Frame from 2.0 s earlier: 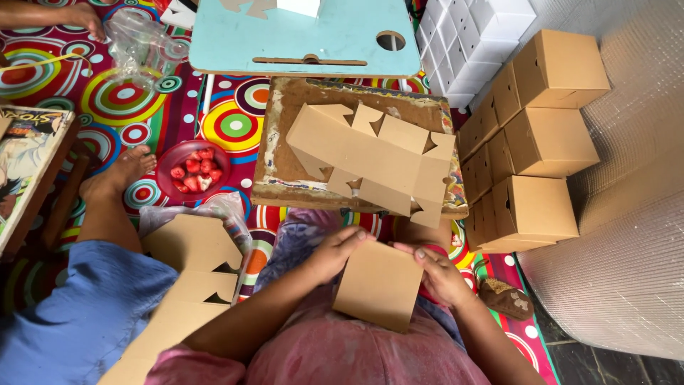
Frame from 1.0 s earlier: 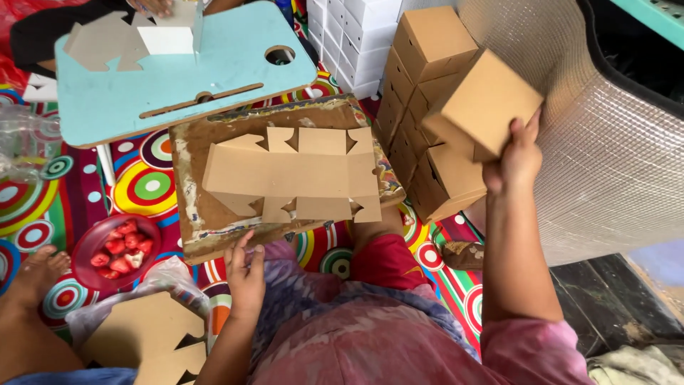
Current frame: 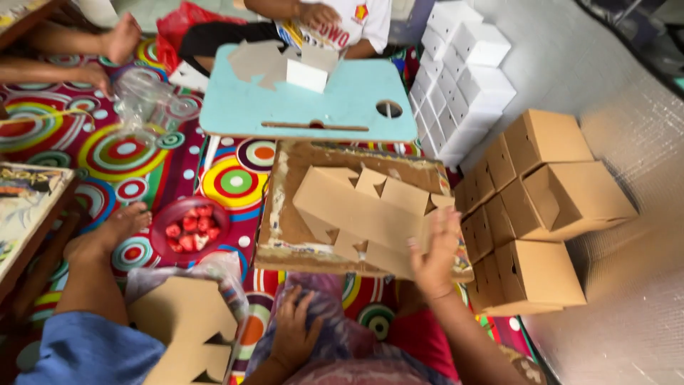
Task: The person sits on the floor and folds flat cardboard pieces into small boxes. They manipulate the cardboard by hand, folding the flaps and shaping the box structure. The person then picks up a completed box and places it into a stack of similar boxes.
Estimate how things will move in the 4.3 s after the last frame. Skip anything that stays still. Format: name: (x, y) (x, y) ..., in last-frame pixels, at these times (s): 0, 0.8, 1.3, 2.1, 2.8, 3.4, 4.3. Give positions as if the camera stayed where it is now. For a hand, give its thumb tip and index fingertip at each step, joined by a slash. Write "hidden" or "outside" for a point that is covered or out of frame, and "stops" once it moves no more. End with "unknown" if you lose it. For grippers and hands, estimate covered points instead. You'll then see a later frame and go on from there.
brown die-cut cardboard box blank: (369, 217) (369, 217) (369, 217) (369, 217) (370, 251) (360, 256) (361, 250)
left hand: (317, 319)/(307, 294) (307, 326)/(293, 300) (306, 325)/(294, 299) (292, 250)/(275, 230) (352, 326)/(362, 306) (319, 320)/(320, 286) (320, 321)/(324, 296)
right hand: (412, 240)/(434, 212) (419, 184)/(434, 154) (510, 165)/(521, 118) (434, 261)/(443, 253) (390, 326)/(392, 315) (383, 331)/(374, 312) (433, 296)/(439, 288)

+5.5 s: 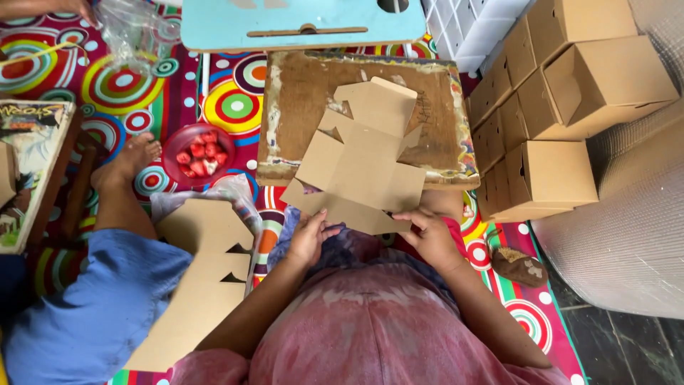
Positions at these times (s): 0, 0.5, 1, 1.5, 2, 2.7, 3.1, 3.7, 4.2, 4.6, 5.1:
brown die-cut cardboard box blank: (358, 160) (348, 154) (337, 156) (334, 160) (335, 146) (348, 153) (352, 145) (360, 149) (358, 143) (365, 133) (369, 132)
left hand: (324, 209)/(321, 214) (347, 234)/(337, 208) (279, 186)/(280, 189) (274, 191)/(274, 189) (293, 183)/(289, 182) (305, 175)/(301, 165) (313, 178)/(308, 169) (331, 180)/(325, 182) (323, 169)/(322, 163) (336, 181)/(335, 178) (341, 180)/(340, 176)
right hand: (400, 233)/(394, 218) (361, 220)/(363, 210) (379, 206)/(380, 167) (347, 215)/(343, 201) (334, 167)/(334, 164) (334, 173)/(329, 165) (385, 192)/(383, 182) (395, 179)/(402, 164) (404, 177)/(405, 171) (372, 174)/(379, 173) (381, 174)/(387, 177)

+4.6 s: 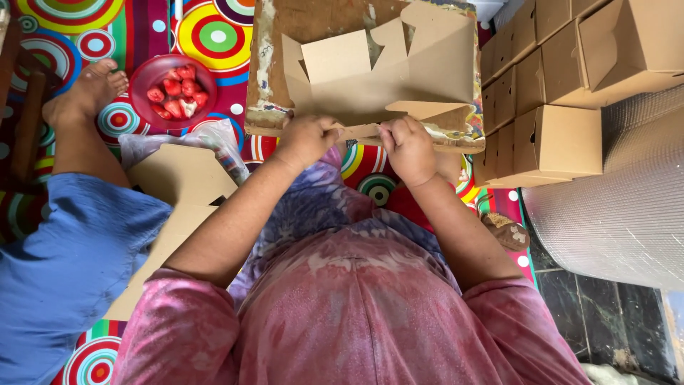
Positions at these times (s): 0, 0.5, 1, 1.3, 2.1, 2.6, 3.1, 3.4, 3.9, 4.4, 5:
brown die-cut cardboard box blank: (376, 80) (382, 79) (384, 91) (392, 87) (399, 92) (406, 97) (406, 94) (408, 98) (400, 102) (411, 94) (411, 90)
left hand: (337, 134)/(336, 130) (343, 132)/(341, 128) (349, 138)/(348, 144) (354, 139)/(351, 145) (356, 132)/(354, 141) (362, 139)/(356, 140) (365, 138)/(359, 141) (362, 139)/(357, 138) (370, 131)/(356, 135) (372, 135)/(363, 136) (379, 137)/(370, 145)
right hand: (379, 129)/(386, 128) (388, 129)/(394, 132) (387, 134)/(389, 132) (385, 130)/(385, 126) (387, 130)/(390, 128) (385, 137)/(390, 140) (381, 138)/(390, 142) (375, 142)/(380, 123) (417, 147)/(425, 140) (397, 142)/(404, 142) (403, 142)/(399, 130)

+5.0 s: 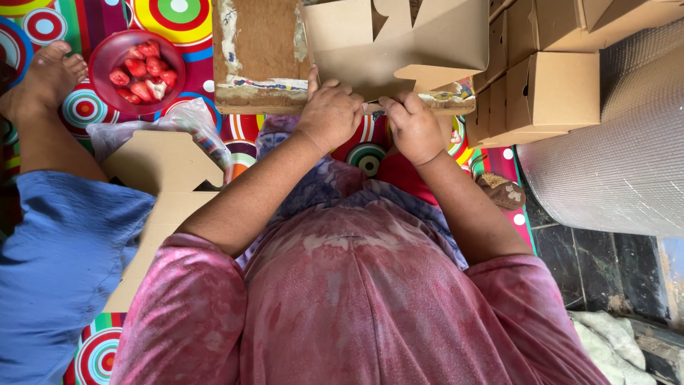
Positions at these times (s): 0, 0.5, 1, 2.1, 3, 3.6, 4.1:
brown die-cut cardboard box blank: (393, 51) (396, 49) (394, 48) (375, 54) (379, 47) (385, 50) (389, 45)
left hand: (363, 107)/(354, 116) (364, 105)/(355, 116) (351, 113)/(356, 102) (327, 113)/(325, 109) (323, 111)/(318, 110) (327, 108)/(320, 110) (333, 106)/(328, 111)
right hand: (389, 110)/(383, 98) (387, 110)/(377, 94) (381, 102)/(382, 102) (370, 101)/(359, 92) (351, 102)/(346, 92) (359, 100)/(367, 101) (363, 104)/(372, 105)

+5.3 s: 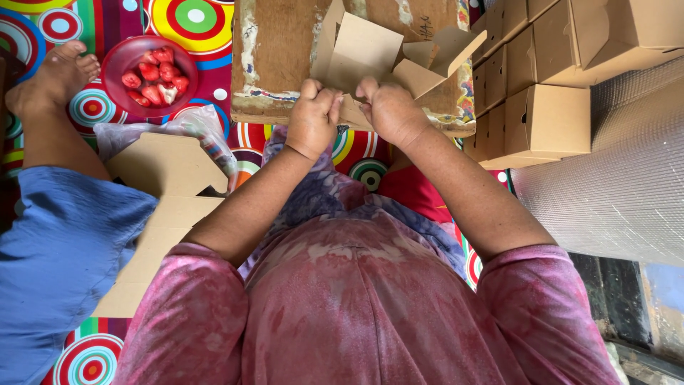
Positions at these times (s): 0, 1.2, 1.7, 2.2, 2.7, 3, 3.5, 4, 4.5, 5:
brown die-cut cardboard box blank: (390, 66) (398, 69) (399, 61) (411, 62) (390, 51) (387, 41) (391, 42) (387, 48) (359, 60) (352, 79)
left hand: (341, 98)/(339, 96) (362, 118)/(366, 104) (367, 115)/(367, 109) (369, 104)/(333, 68) (363, 96)/(341, 67) (365, 130)/(347, 93) (356, 91)/(349, 52) (294, 42)/(298, 45) (343, 143)/(336, 119) (331, 146)/(342, 123)
right hand: (363, 107)/(365, 101) (376, 150)/(390, 111) (374, 143)/(382, 111) (422, 119)/(446, 98) (392, 108)/(394, 91) (391, 96)/(399, 91) (381, 105)/(391, 78) (392, 114)/(403, 106) (398, 115)/(401, 98) (407, 109)/(420, 84)

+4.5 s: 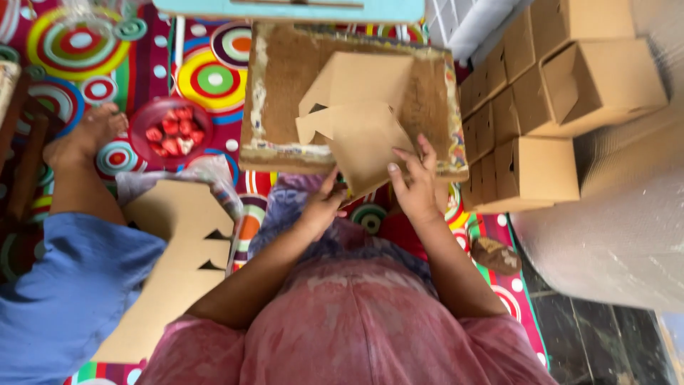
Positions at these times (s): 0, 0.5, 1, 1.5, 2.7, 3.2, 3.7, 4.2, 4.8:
brown die-cut cardboard box blank: (358, 118) (352, 134) (353, 129) (361, 114) (366, 117) (372, 113) (377, 114) (383, 103) (381, 108)
left hand: (344, 191)/(338, 169) (333, 194)/(343, 173) (350, 167)/(351, 174) (376, 147)/(374, 144) (383, 143)/(374, 132) (385, 149)/(376, 148) (383, 152)/(378, 152) (389, 135)/(384, 147) (391, 150)/(397, 145)
right hand: (395, 165)/(396, 150) (403, 159)/(415, 137) (402, 189)/(396, 179) (395, 176)/(406, 165) (397, 190)/(399, 167) (403, 149)/(405, 149) (414, 146)/(414, 146) (408, 138)/(402, 134) (415, 146)/(415, 146)

